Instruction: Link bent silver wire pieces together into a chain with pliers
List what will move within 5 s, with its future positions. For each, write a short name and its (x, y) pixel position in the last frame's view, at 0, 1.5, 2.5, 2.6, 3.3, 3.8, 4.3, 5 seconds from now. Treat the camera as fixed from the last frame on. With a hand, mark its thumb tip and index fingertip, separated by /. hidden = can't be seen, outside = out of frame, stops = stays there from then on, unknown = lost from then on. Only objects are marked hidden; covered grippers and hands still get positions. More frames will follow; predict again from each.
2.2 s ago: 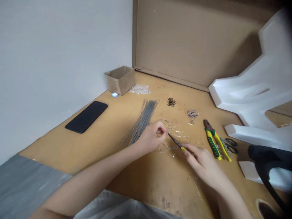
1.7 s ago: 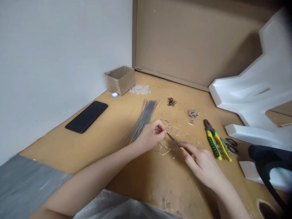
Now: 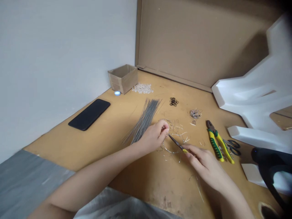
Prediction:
small yellow-handled needle-nose pliers: (182, 148) (181, 148) (180, 147) (183, 147) (188, 138) (185, 139) (183, 141) (186, 139)
chain of bent silver wire links: (171, 145) (171, 144) (171, 141) (172, 142) (172, 154) (172, 155) (171, 160) (171, 160)
left hand: (167, 130)/(168, 131) (167, 130)/(168, 132) (165, 127)/(166, 128) (165, 127)/(165, 128) (166, 137)/(169, 136) (166, 141)/(172, 142) (170, 143)/(175, 145) (172, 144)/(175, 147)
right hand: (187, 153)/(180, 149) (186, 152)/(179, 150) (184, 152)/(179, 146) (187, 150)/(180, 148) (186, 144)/(186, 139) (183, 145)/(182, 141) (182, 146)/(180, 142) (185, 145)/(184, 140)

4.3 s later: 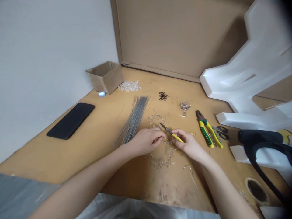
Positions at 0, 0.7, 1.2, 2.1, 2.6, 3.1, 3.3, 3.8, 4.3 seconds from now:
small yellow-handled needle-nose pliers: (172, 134) (175, 132) (178, 134) (174, 136) (178, 138) (180, 136) stops
right hand: (172, 139)/(171, 135) (176, 138)/(174, 133) (181, 140)/(177, 135) (176, 142)/(173, 138) (178, 140)/(177, 133) (165, 145)/(165, 144) (167, 145)/(167, 145) stops

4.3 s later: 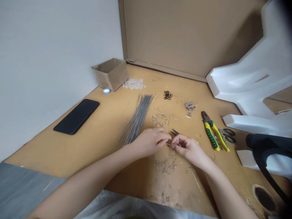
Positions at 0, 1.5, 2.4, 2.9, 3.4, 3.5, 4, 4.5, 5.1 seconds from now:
left hand: (167, 139)/(170, 142) (165, 140)/(170, 141) (162, 144)/(164, 144) (162, 142)/(163, 145) (167, 141)/(168, 144) (167, 142)/(168, 144) (166, 142)/(166, 145) (166, 140)/(164, 144) (169, 140)/(167, 142)
right hand: (173, 146)/(173, 146) (173, 146)/(172, 144) (172, 146)/(171, 145) (172, 146)/(172, 145) (171, 146)/(171, 145) (170, 146)/(170, 146) (169, 144)/(169, 144) (172, 146)/(171, 145) (173, 140)/(172, 139)

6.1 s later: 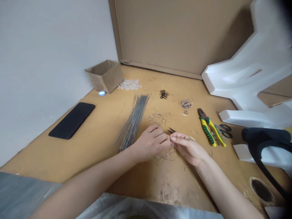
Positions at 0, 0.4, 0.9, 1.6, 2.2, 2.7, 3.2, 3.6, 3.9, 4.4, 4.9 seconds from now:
chain of bent silver wire links: (166, 153) (166, 153) (162, 155) (163, 155) (163, 156) stops
left hand: (169, 142)/(166, 143) (166, 138)/(165, 142) (165, 135)/(163, 138) (162, 136)/(159, 141) (162, 139)/(160, 142) (159, 140)/(159, 142) (160, 139)/(158, 142) (161, 139)/(160, 142) (159, 140)/(158, 144) (158, 141)/(158, 144) (162, 139)/(159, 141)
right hand: (171, 138)/(171, 138) (171, 138)/(170, 138) (165, 142)/(165, 138) (168, 141)/(168, 141) (169, 141)/(168, 143) (168, 142)/(168, 143) (168, 142)/(166, 142) (168, 142)/(165, 142) (167, 143)/(165, 144) (167, 144)/(165, 146) (165, 142)/(164, 143)

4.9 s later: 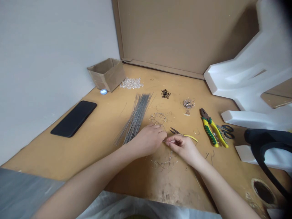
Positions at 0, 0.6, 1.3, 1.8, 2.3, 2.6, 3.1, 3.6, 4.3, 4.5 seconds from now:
chain of bent silver wire links: (164, 158) (165, 157) (167, 155) stops
left hand: (164, 138)/(161, 141) (166, 138)/(163, 140) (165, 137)/(164, 139) (165, 138)/(170, 132) (166, 139)/(170, 130) (166, 139)/(171, 131) (167, 137)/(168, 137) stops
right hand: (167, 142)/(165, 143) (169, 138)/(168, 140) (170, 137)/(169, 136) (173, 133)/(172, 134) (174, 133)/(175, 135) (174, 134)/(175, 135) stops

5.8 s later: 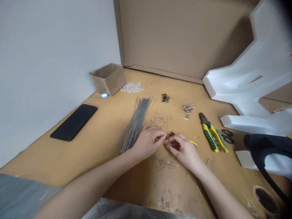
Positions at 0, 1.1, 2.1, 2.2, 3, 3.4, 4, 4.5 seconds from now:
left hand: (164, 136)/(166, 139) (166, 142)/(165, 146) (166, 141)/(167, 145) (166, 142)/(167, 146) (163, 140)/(162, 145) (162, 144)/(160, 149) (163, 147)/(163, 150) (161, 147)/(160, 149)

